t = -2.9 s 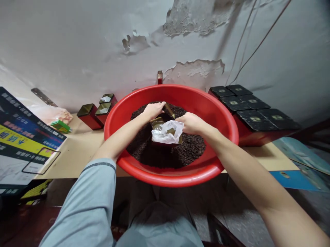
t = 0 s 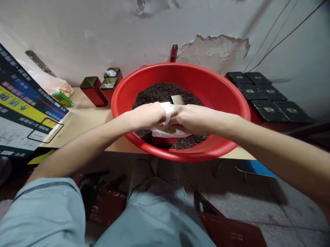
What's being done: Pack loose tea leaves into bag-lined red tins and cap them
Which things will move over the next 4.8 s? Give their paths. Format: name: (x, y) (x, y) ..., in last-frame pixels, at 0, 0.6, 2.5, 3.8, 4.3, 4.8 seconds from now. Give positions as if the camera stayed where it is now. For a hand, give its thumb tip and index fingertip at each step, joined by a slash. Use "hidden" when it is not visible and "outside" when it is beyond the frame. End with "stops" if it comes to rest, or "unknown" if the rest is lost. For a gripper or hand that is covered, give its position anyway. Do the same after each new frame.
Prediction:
clear plastic liner bag: (167, 121) (165, 125) (164, 127) (163, 128) (165, 128) (166, 129)
left hand: (163, 124)/(161, 127) (153, 132)/(160, 119) (154, 141)/(162, 124) (146, 139)/(157, 124) (148, 141)/(148, 116) (151, 120)/(154, 110)
right hand: (177, 126)/(174, 130) (178, 129)/(170, 127) (173, 144)/(169, 116) (173, 144)/(166, 116) (176, 143)/(168, 116) (181, 127)/(174, 118)

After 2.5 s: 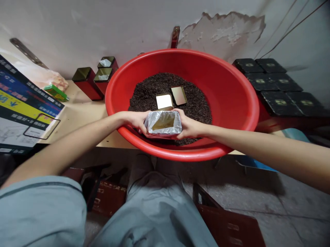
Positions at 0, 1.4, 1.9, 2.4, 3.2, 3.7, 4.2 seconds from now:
shiny gold inner lid: (164, 102) (164, 102) (164, 102) (164, 102) (177, 101) (198, 99) (192, 102)
black and gold outer lid: hidden hidden hidden hidden hidden (205, 82) (210, 88)
left hand: (151, 138)/(161, 120) (143, 136)/(155, 119) (146, 138)/(146, 111) (148, 116)/(152, 104) (162, 117)/(164, 115) (161, 114)/(162, 115) unknown
right hand: (173, 140)/(168, 111) (173, 141)/(165, 111) (176, 140)/(168, 110) (182, 121)/(174, 112) (182, 94)/(182, 95) (205, 86)/(207, 84) (190, 112)/(198, 113)

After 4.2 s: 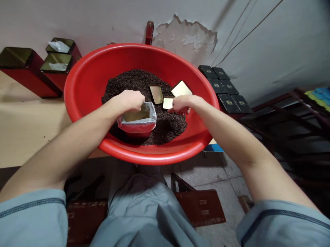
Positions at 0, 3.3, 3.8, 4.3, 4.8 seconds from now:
shiny gold inner lid: (169, 104) (176, 102) stops
right hand: (167, 112)/(174, 114) (154, 120)/(159, 112) (147, 116)/(156, 106) (151, 113)/(151, 103) (149, 104)/(148, 95)

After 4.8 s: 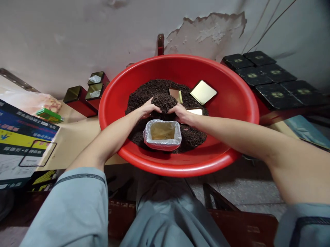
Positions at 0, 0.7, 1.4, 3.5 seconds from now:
left hand: (162, 113)/(162, 98) (166, 123)/(166, 102) (157, 125)/(163, 113) (163, 85)/(164, 86)
right hand: (166, 111)/(165, 102) (167, 119)/(168, 106) (163, 126)/(163, 124) (169, 80)/(165, 84)

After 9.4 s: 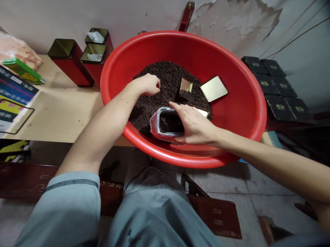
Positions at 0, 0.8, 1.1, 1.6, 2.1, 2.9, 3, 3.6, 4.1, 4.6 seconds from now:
red tea tin: (168, 126) (170, 127) (170, 123) (177, 121) (175, 117) (180, 118) (177, 121) (175, 124) (166, 119) (168, 102)
clear plastic liner bag: (168, 123) (171, 124) (173, 119) (180, 118) (178, 114) (184, 113) (181, 117) (180, 112) (171, 104) (173, 88)
left hand: (156, 93)/(158, 91) (171, 107)/(161, 104) (155, 119)/(159, 105) (161, 114)/(164, 106) (158, 112)/(162, 105) (160, 111)/(164, 106) (160, 113)/(164, 109) (163, 109)/(164, 109) (160, 98)/(161, 99) (162, 85)/(165, 82)
right hand: (173, 135)/(168, 99) (183, 121)/(186, 111) (189, 123)/(184, 118) (197, 118)/(196, 115) (192, 117)/(190, 115) (194, 119)/(190, 114) (194, 120)/(189, 115) (189, 113)/(195, 114) (183, 104)/(183, 107) (188, 88)/(185, 89)

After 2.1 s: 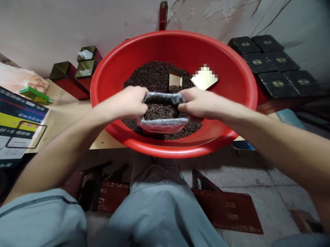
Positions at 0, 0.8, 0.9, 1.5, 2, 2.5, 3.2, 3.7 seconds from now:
red tea tin: (163, 115) (167, 114) (165, 119) (165, 122) (159, 118) (159, 101) (161, 117) (158, 105)
clear plastic liner bag: (163, 111) (167, 110) (165, 114) (165, 110) (160, 103) (160, 88) (162, 102) (159, 91)
left hand: (142, 113)/(148, 106) (143, 112)/(149, 106) (143, 113)/(149, 109) (148, 109)/(150, 109) (148, 100)/(150, 100) (147, 87)/(152, 84) (149, 101)/(150, 104) (147, 89)/(151, 87)
right hand: (174, 113)/(174, 110) (176, 114)/(173, 110) (177, 115)/(173, 110) (173, 109)/(178, 109) (171, 102)/(171, 104) (173, 85)/(171, 87) (170, 101)/(170, 103) (169, 88)/(167, 91)

